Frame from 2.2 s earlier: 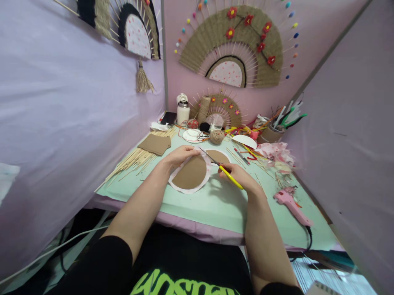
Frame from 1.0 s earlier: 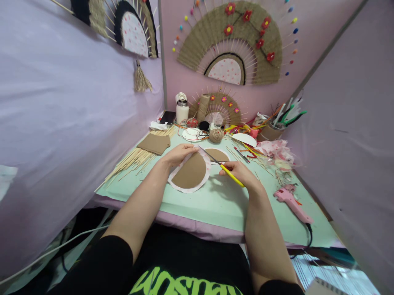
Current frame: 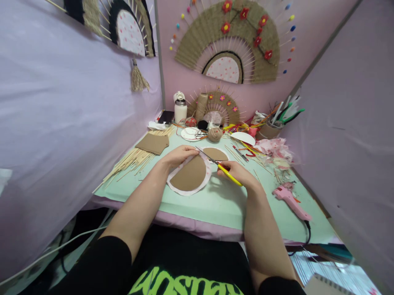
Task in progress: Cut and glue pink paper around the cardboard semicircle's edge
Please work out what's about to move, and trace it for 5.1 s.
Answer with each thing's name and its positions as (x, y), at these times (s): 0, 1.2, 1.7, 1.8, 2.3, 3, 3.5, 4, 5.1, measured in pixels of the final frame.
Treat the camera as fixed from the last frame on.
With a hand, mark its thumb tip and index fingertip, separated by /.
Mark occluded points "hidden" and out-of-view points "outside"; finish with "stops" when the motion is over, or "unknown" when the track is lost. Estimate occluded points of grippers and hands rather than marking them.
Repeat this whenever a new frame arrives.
cardboard semicircle with pink paper border: (190, 174) (198, 163) (194, 139) (194, 142) (189, 135) (187, 132) (190, 132) stops
scissors with yellow and red handles: (220, 166) (226, 159) (224, 154) (221, 154) (218, 155) stops
left hand: (200, 152)/(200, 156) (199, 165)/(203, 159) (181, 135)/(186, 133) (182, 136)/(188, 135) (188, 136)/(189, 130) (186, 135)/(192, 129) (189, 137)/(195, 131) stops
right hand: (218, 173)/(221, 174) (219, 164)/(223, 167) (220, 153)/(220, 164) (218, 153)/(217, 164) (214, 154)/(212, 165) (217, 155)/(207, 164) (217, 153)/(210, 164) (217, 154)/(213, 168) (218, 154)/(214, 168)

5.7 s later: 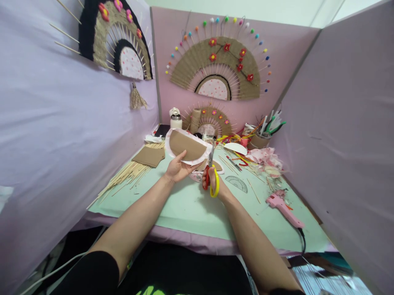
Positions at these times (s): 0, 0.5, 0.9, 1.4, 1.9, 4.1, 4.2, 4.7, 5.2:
cardboard semicircle with pink paper border: (187, 146) (188, 146) (188, 146) (190, 148) (190, 148) (187, 149) (186, 148) (178, 143) (182, 146)
left hand: (187, 151)/(193, 145) (187, 152)/(194, 146) (187, 151)/(194, 145) (190, 152)/(196, 146) (190, 153)/(195, 146) (190, 152)/(187, 143) (187, 151)/(186, 143) (177, 146)/(180, 141) (179, 149)/(183, 142)
right hand: (208, 165)/(204, 176) (213, 165)/(206, 176) (212, 165)/(204, 175) (213, 164)/(204, 175) (213, 164)/(206, 176) (210, 166)/(208, 179) (208, 167)/(208, 179) (203, 169)/(207, 182) (207, 164)/(208, 183)

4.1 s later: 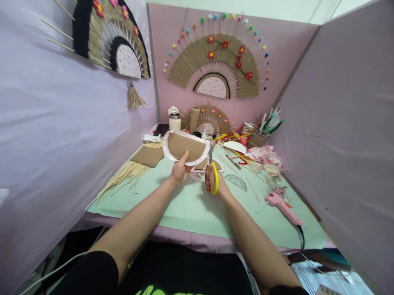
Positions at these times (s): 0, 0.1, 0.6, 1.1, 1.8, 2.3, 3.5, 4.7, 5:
cardboard semicircle with pink paper border: (187, 148) (185, 147) (177, 142) (181, 146) (198, 180) (196, 193) (195, 182) (200, 169) (201, 169)
scissors with yellow and red handles: (211, 164) (211, 164) (208, 166) (213, 163) (236, 156) (217, 163) (218, 161) (227, 157) (227, 157)
left hand: (189, 151)/(186, 143) (186, 150)/(185, 142) (176, 145)/(179, 140) (178, 149)/(182, 142) (195, 179)/(201, 174) (194, 188)/(199, 187) (196, 163)/(198, 170) (192, 163)/(200, 165) (193, 156)/(198, 161)
right hand: (209, 165)/(207, 178) (208, 166)/(207, 178) (202, 168)/(206, 181) (206, 163)/(207, 182) (220, 158)/(223, 163) (208, 169)/(213, 172) (207, 174)/(216, 172) (213, 167)/(221, 167) (212, 167)/(221, 167)

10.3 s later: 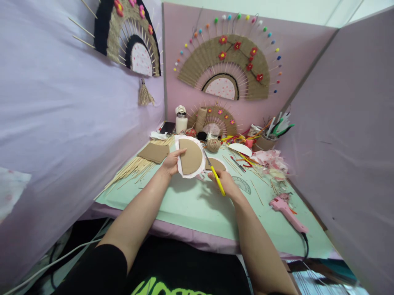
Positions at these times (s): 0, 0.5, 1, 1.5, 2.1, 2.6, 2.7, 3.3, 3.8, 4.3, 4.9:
left hand: (186, 151)/(194, 149) (185, 150)/(193, 149) (185, 150)/(192, 149) (185, 151)/(193, 151) (186, 152)/(194, 152) (186, 152)/(195, 152) (186, 152)/(195, 152) (186, 152)/(194, 153) (185, 154)/(194, 154) (186, 156)/(195, 156) (188, 159)/(196, 158)

